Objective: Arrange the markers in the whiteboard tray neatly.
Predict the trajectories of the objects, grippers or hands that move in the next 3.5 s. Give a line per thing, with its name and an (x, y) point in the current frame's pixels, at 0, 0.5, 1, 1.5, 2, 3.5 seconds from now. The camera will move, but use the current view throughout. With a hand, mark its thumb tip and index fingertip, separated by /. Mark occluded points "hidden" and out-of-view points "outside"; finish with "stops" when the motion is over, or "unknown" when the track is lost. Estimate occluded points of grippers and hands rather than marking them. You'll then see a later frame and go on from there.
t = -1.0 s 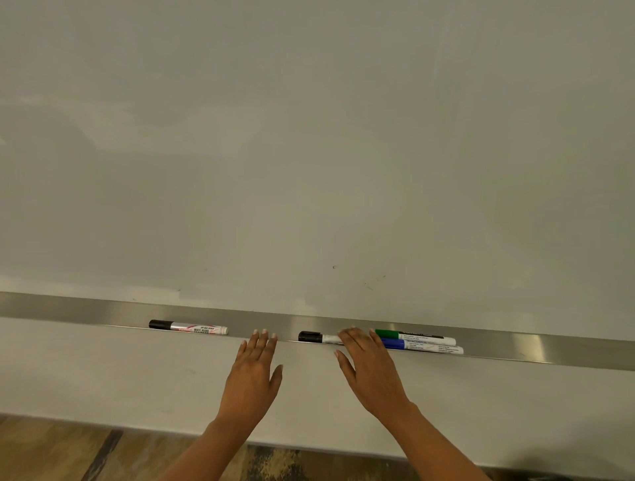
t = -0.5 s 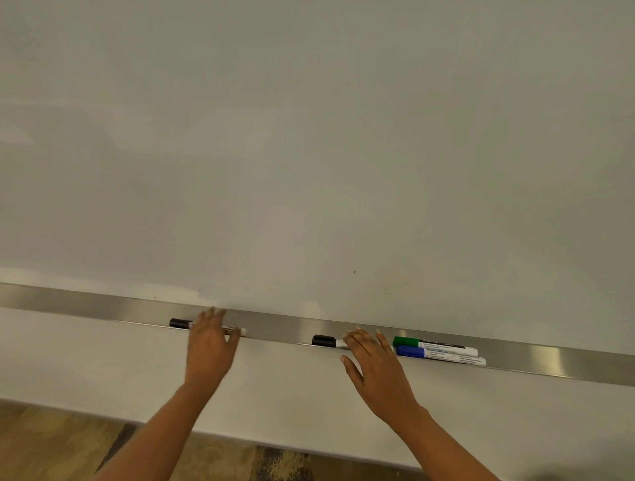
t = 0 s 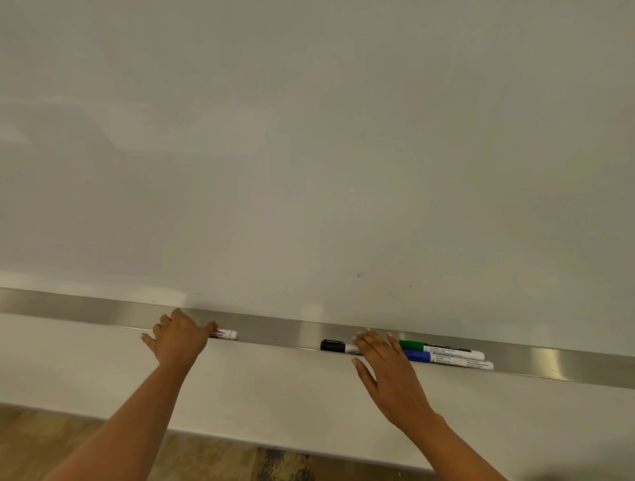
black-capped marker with red-printed label: (198, 331) (214, 332) (248, 337) (289, 320) (362, 338) (366, 343)
left hand: (214, 323)/(175, 321) (220, 321)/(184, 314) (237, 324)/(223, 325) (267, 306)/(268, 306) (322, 318)/(323, 316) (325, 306)/(317, 299)
right hand: (356, 354)/(355, 337) (302, 349)/(298, 340) (268, 336)/(260, 333) (316, 321)/(307, 314) (371, 330)/(364, 326) (460, 346)/(465, 334)

